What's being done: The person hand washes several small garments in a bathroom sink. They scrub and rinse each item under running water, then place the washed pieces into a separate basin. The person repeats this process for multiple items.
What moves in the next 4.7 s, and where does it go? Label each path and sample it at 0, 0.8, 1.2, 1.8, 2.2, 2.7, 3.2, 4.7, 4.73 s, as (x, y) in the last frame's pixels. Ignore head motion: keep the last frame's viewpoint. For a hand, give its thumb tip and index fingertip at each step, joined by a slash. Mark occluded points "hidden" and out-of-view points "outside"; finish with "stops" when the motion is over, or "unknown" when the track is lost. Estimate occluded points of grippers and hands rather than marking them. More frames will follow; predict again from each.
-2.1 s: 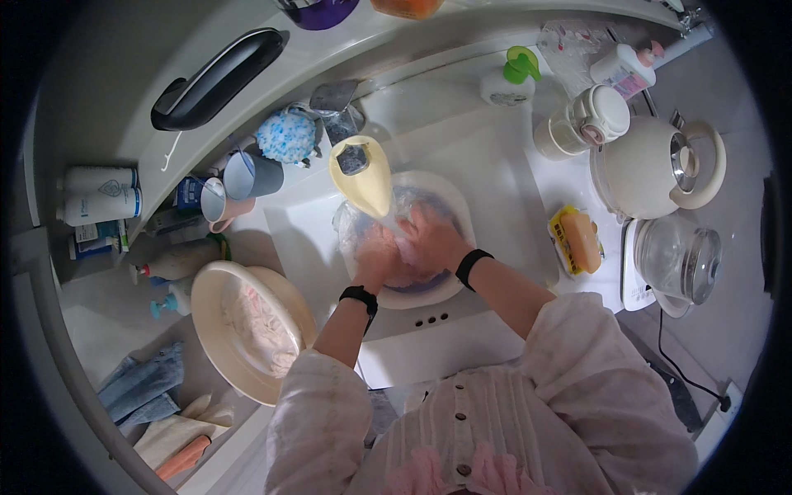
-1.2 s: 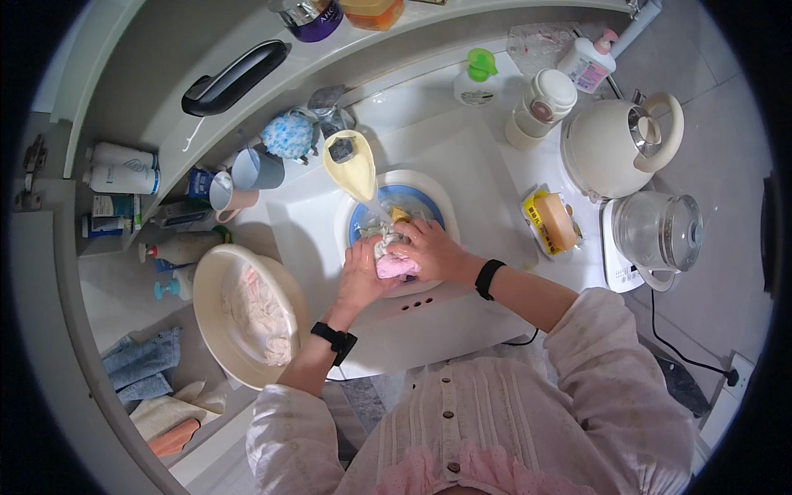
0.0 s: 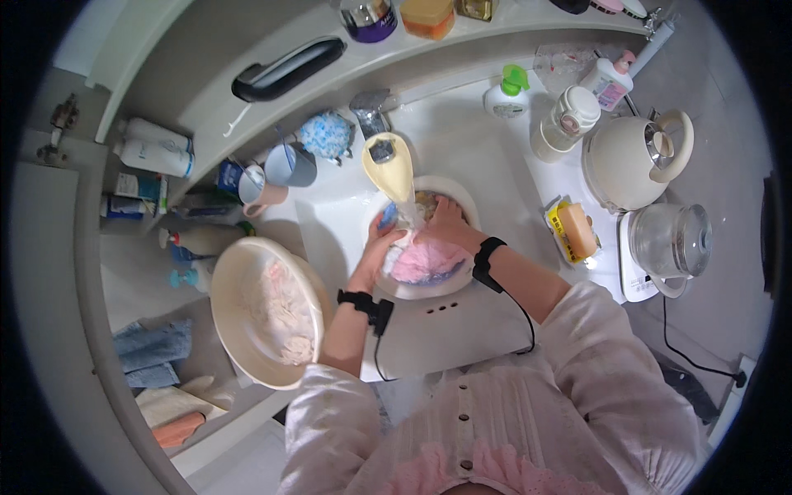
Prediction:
pink cloth: (427, 259) (435, 281) (433, 272) (431, 259) (434, 261) (458, 227) (458, 223) (450, 212) (449, 211)
bunch of white and yellow patterned garments: (410, 229) (417, 241) (419, 250) (410, 235) (412, 240) (411, 250) (421, 254) stops
left hand: (404, 232)/(381, 214) (433, 293)/(421, 235) (433, 273)/(409, 236) (423, 250)/(389, 211) (412, 215)/(407, 217) (398, 246)/(400, 242) (428, 292)/(411, 234) (443, 292)/(410, 232) (443, 290)/(410, 231)
right hand: (418, 238)/(440, 200) (433, 269)/(421, 235) (425, 253)/(414, 220) (429, 239)/(431, 212) (416, 248)/(430, 205) (419, 259)/(408, 235) (435, 278)/(418, 228) (438, 275)/(428, 247) (438, 274)/(426, 243)

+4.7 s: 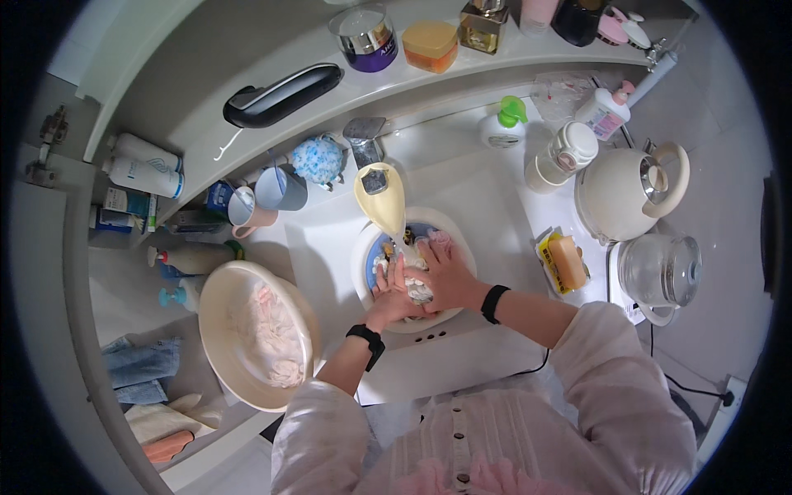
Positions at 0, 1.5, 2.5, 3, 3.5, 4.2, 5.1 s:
small orange and black garment: (387, 249) (387, 249) (369, 251) (389, 247) (378, 260) hidden hidden
bunch of white and yellow patterned garments: (413, 277) (423, 264) (409, 267) (417, 271) (413, 275) (413, 275) (399, 276)
left hand: (431, 318)/(399, 257) (440, 292)/(427, 251) (384, 244)/(381, 245) (406, 254)/(390, 241) (386, 250)/(378, 249) (339, 264)/(354, 278) (354, 295)/(336, 292)
right hand: (427, 302)/(415, 271) (433, 171)/(405, 145) (437, 266)/(430, 254) (440, 289)/(433, 282) (432, 291)/(426, 281) (442, 295)/(435, 286) (408, 266)/(409, 266)

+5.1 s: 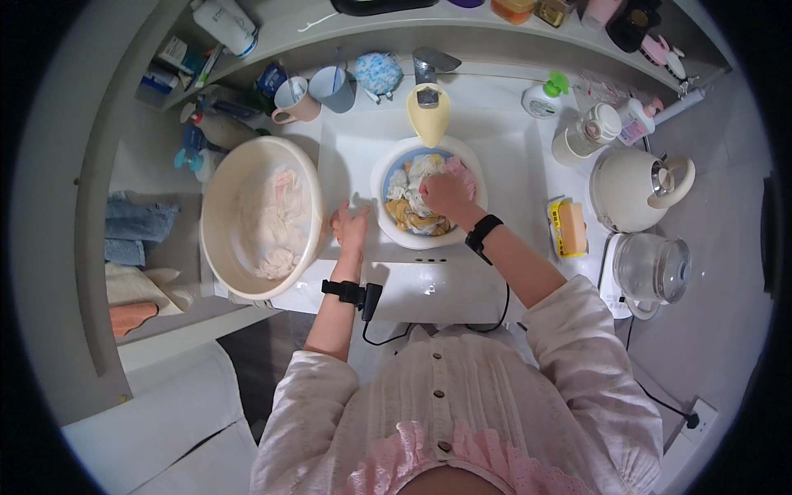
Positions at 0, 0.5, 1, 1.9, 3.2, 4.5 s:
pink cloth: (459, 174) (457, 171) (463, 177) (445, 171) (432, 182) (348, 189)
left hand: (366, 209)/(348, 204) (422, 200)/(418, 189) (431, 206)/(428, 192) (411, 157)/(456, 158) (430, 191)/(450, 185) (358, 199)/(366, 197)
right hand: (426, 194)/(426, 195) (460, 192)/(466, 186) (470, 185)/(472, 179) (471, 164)/(465, 152) (425, 183)/(432, 184) (447, 194)/(455, 182)

